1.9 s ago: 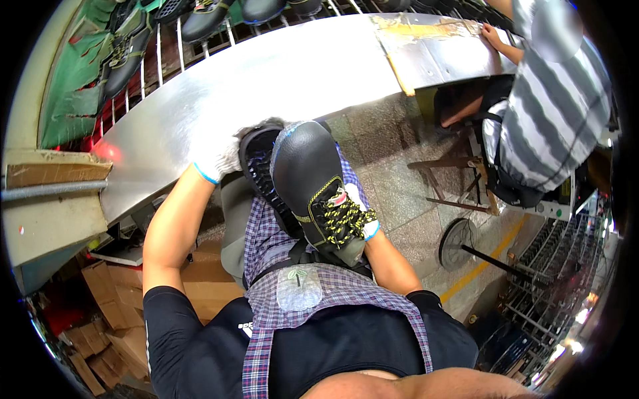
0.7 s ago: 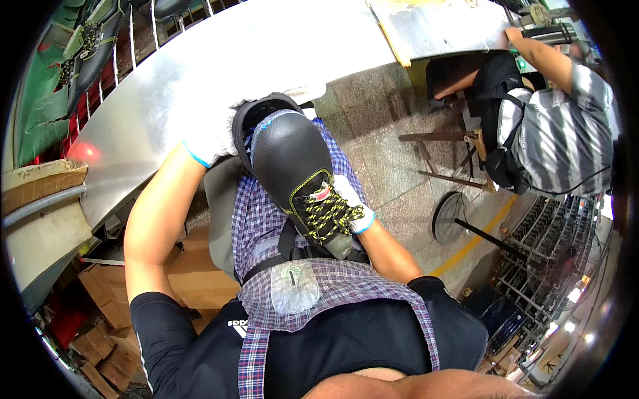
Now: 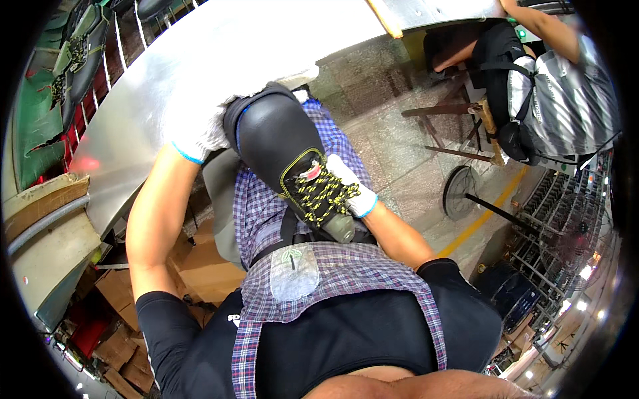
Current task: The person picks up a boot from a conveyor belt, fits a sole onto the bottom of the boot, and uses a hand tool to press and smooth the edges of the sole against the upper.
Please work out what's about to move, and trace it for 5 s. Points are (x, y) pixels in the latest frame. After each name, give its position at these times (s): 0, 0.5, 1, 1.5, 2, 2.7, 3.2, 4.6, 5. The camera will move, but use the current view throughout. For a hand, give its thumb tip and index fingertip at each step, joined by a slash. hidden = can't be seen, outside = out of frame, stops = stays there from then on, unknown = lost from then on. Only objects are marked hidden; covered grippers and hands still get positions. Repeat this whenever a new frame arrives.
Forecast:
black boot with yellow laces: (293, 168) (315, 178) (302, 157) (298, 161) (295, 160) (319, 143) (275, 176) (292, 175) (231, 178)
black rubber sole: (233, 125) (253, 134) (236, 131) (236, 123) (239, 122) (270, 111) (225, 86) (258, 136) (227, 105)
left hand: (227, 75)/(250, 69) (263, 47)/(309, 45) (216, 59)/(260, 55) (225, 63)/(259, 60) (254, 83)/(258, 74) (301, 68)/(318, 54) (251, 137)/(253, 77) (296, 221)/(231, 132) (165, 102)/(174, 78)
right hand: (317, 160)/(300, 165) (320, 161)/(306, 156) (316, 154)/(299, 156) (321, 154)/(299, 161) (319, 154)/(302, 160) (344, 141)/(313, 142) (331, 119)/(317, 94) (345, 47)/(288, 43) (232, 132)/(233, 90)

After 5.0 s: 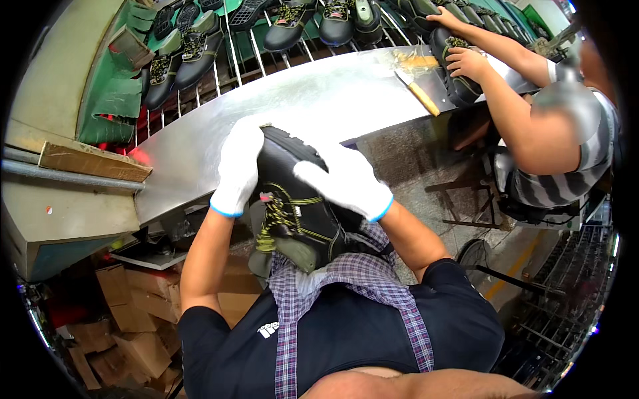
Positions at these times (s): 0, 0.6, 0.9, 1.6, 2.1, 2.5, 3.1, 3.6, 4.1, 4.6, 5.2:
black boot with yellow laces: (294, 204) (304, 202) (303, 203) (307, 214) (300, 198) (297, 198) (299, 203) (299, 199) (197, 119) (220, 112) (209, 116)
black rubber sole: (303, 154) (323, 158) (325, 177) (322, 174) (322, 164) (310, 148) (329, 165) (298, 138) (224, 84) (279, 88) (273, 70)
left hand: (259, 137)/(267, 123) (268, 133)/(277, 130) (273, 135)/(280, 130) (302, 138)/(299, 141) (250, 122)/(272, 129) (262, 127)/(274, 119) (258, 121)/(278, 111) (243, 152)/(258, 139) (190, 148)/(156, 89) (210, 149)/(195, 87) (207, 160)/(189, 97)
right hand: (305, 172)/(307, 144) (327, 157)/(325, 136) (314, 152)/(310, 143) (319, 196)/(326, 167) (311, 184)/(326, 137) (302, 164)/(312, 118) (295, 129)/(277, 113) (284, 188)/(284, 100) (300, 169)/(296, 99) (257, 63)/(247, 36) (301, 81)/(271, 20)

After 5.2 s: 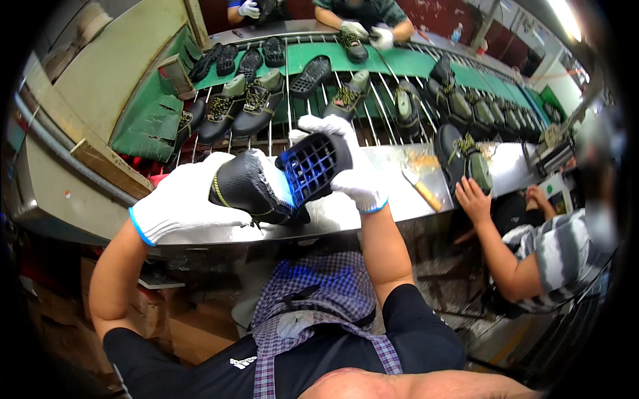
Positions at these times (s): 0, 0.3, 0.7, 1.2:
black boot with yellow laces: (252, 187) (254, 184) (269, 179) (293, 170)
black rubber sole: (313, 168) (294, 158) (298, 159) (320, 163)
left hand: (243, 223)/(237, 163) (255, 224)/(235, 160) (273, 217)/(242, 161) (298, 199)/(260, 149)
right hand: (333, 184)/(319, 121) (312, 156)/(288, 116) (305, 173)/(283, 133) (295, 132)/(286, 128)

